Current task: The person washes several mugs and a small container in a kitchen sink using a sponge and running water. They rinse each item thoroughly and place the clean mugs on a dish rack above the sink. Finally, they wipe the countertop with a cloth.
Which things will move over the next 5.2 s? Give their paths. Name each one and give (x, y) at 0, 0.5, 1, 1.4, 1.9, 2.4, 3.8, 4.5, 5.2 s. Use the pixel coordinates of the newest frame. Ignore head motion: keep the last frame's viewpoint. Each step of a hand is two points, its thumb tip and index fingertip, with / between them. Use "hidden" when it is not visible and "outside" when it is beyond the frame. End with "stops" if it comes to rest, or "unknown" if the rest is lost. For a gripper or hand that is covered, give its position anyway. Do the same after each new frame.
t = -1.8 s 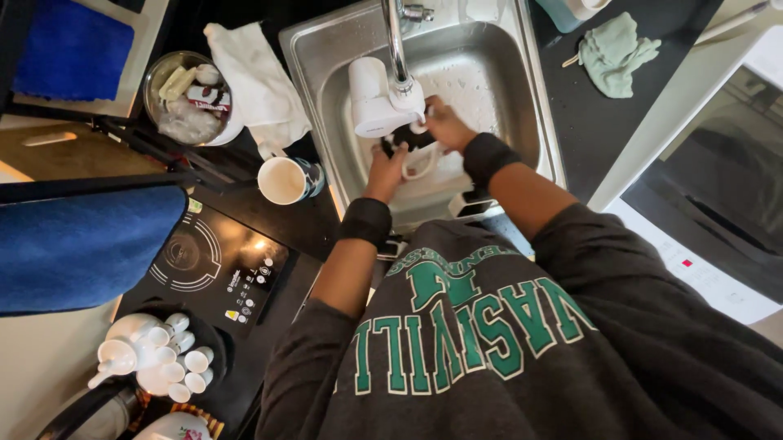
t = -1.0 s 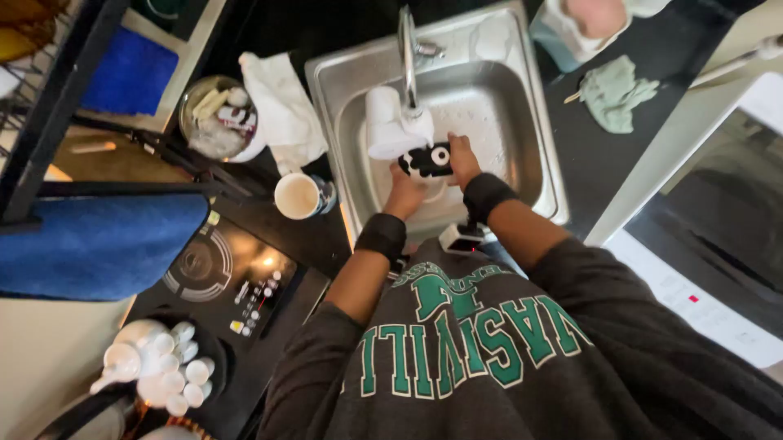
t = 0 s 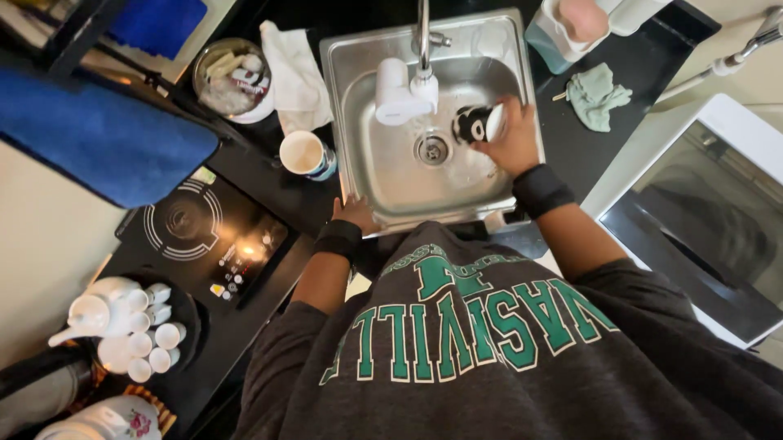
black and white patterned mug: (478, 125) (469, 128) (476, 139) (496, 127) (487, 129) (478, 137) (480, 125) stops
left hand: (385, 228)/(370, 205) (373, 216)/(363, 192) (372, 212)/(363, 188) (375, 223)/(363, 189) (374, 229)/(364, 201) (372, 213)/(370, 204) (381, 233)/(364, 197) (381, 234)/(364, 201) (378, 224)/(366, 205)
right hand: (473, 146)/(497, 100) (471, 147)/(489, 98) (482, 153)/(486, 110) (507, 110)/(511, 108) (486, 127)/(519, 107) (475, 144)/(498, 103) (476, 150)/(483, 99) (480, 148)/(490, 100) (482, 152)/(495, 99)

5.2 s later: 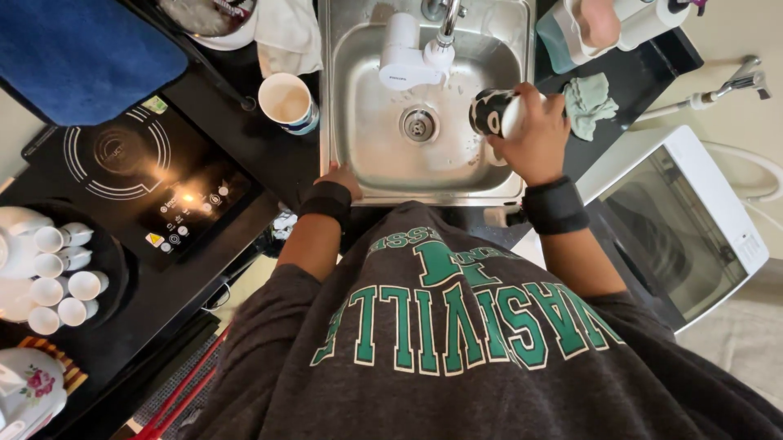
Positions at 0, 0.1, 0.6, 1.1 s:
black and white patterned mug: (495, 114) (487, 113) (457, 140) (469, 119)
left hand: (359, 193)/(348, 170) (359, 192)/(347, 168) (458, 146)/(428, 97) (452, 117)/(436, 87)
right hand: (487, 142)/(514, 90) (480, 139)/(504, 90) (461, 172)/(466, 115) (474, 165)/(493, 148)

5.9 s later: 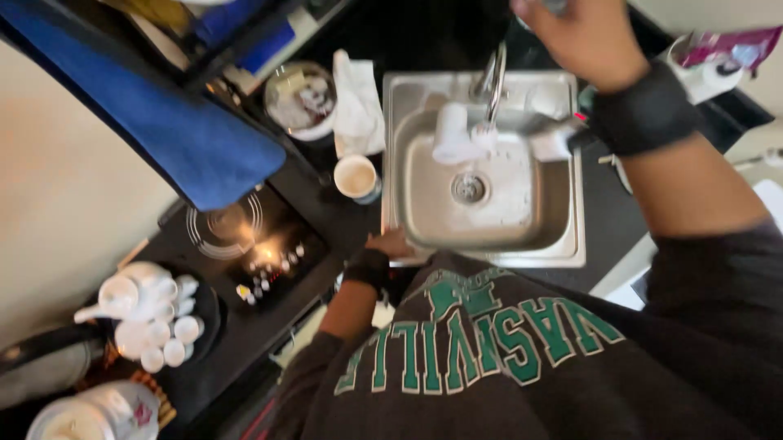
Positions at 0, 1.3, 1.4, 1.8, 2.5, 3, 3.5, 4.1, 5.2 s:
blue and white patterned mug: (357, 178) (453, 204) (460, 195) (462, 194) (447, 218) (456, 218) (460, 207) (457, 211) (479, 202)
left hand: (416, 256)/(410, 224) (440, 196)/(444, 195) (446, 187)/(451, 188) (442, 177)/(452, 180) (433, 190)/(435, 204) (428, 187)/(435, 200) (468, 193)/(429, 205) (447, 202)/(446, 197) (471, 201)/(469, 189)
right hand: (524, 14)/outside (472, 199)/(477, 184) (478, 191)/(486, 174) (470, 193)/(497, 159) (463, 193)/(455, 199) (474, 203)/(460, 208) (479, 202)/(480, 201) (471, 226)/(471, 195) (468, 225)/(476, 218)

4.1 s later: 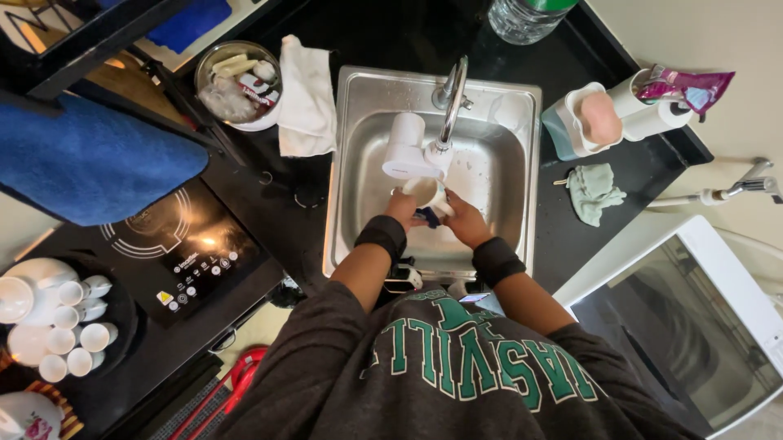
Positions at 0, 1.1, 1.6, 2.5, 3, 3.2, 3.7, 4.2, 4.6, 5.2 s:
blue and white patterned mug: (426, 202) (449, 194) (430, 188) (425, 195) (410, 188) (413, 188) (428, 187) (445, 181) (444, 183) (436, 187)
left hand: (417, 193)/(416, 187) (440, 193)/(439, 181) (432, 204)/(434, 200) (406, 183)/(410, 191) (404, 187)/(406, 184) (408, 188)/(408, 183) (418, 182)/(414, 171) (433, 175)/(432, 171) (427, 172)/(430, 174) (426, 197)/(423, 178)
right hand: (440, 219)/(441, 187) (437, 218)/(445, 211) (447, 208)/(455, 192) (430, 185)/(446, 164) (417, 185)/(418, 176) (417, 183)/(423, 166) (431, 179)/(443, 160) (451, 175)/(458, 167) (448, 179)/(458, 167) (447, 180)/(451, 177)

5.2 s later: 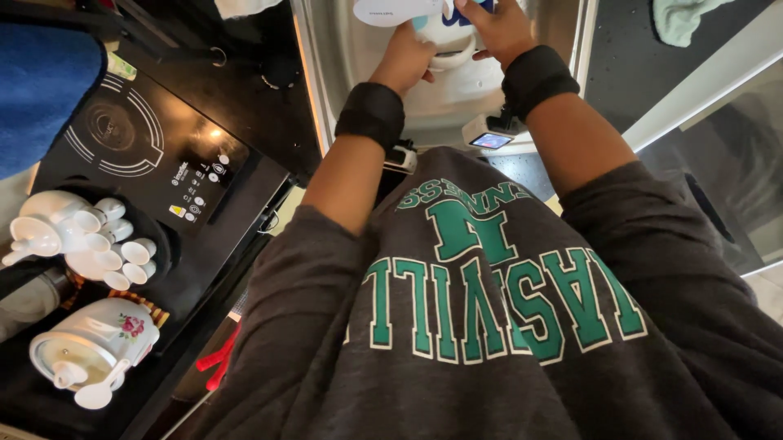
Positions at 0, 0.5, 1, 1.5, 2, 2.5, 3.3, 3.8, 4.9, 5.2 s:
blue and white patterned mug: (448, 21) (418, 45) (415, 51) (459, 31) (458, 27) (438, 31) (422, 30) (415, 27) (470, 22) (439, 51)
left hand: (435, 41)/(427, 9) (416, 76)/(394, 57) (404, 77)/(408, 54) (443, 55)/outside (435, 52)/(450, 32) (400, 20)/(410, 17) (444, 27)/(410, 11) (439, 21)/(403, 16) (462, 21)/(443, 3) (433, 32)/(419, 36)
right hand: (462, 3)/outside (420, 44)/outside (430, 34)/outside (488, 3)/(481, 7) outside/(469, 1) (443, 26)/outside (422, 42)/outside (421, 47)/outside (475, 2)/outside (448, 19)/outside

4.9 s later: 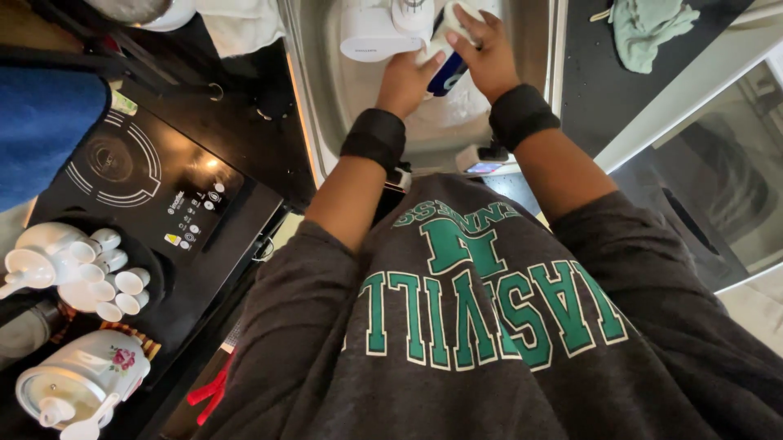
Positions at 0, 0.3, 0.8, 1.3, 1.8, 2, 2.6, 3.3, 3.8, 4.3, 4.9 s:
blue and white patterned mug: (448, 56) (422, 82) (419, 93) (409, 91) (412, 88) (417, 82) (430, 68) (394, 93) (393, 96) (410, 103) (435, 79)
left hand: (441, 56)/(423, 41) (416, 65)/(404, 69) (412, 84)/(398, 89) (401, 89)/(388, 96) (406, 87)/(396, 97) (411, 82)/(405, 87) (424, 59)/(417, 41) (396, 103)/(386, 92) (398, 108)/(388, 94) (412, 113)/(401, 101) (413, 96)/(417, 78)
right hand: (452, 38)/(460, 9) (427, 54)/(422, 37) (424, 51)/(410, 49) outside outside outside (437, 30)/(427, 35) unknown

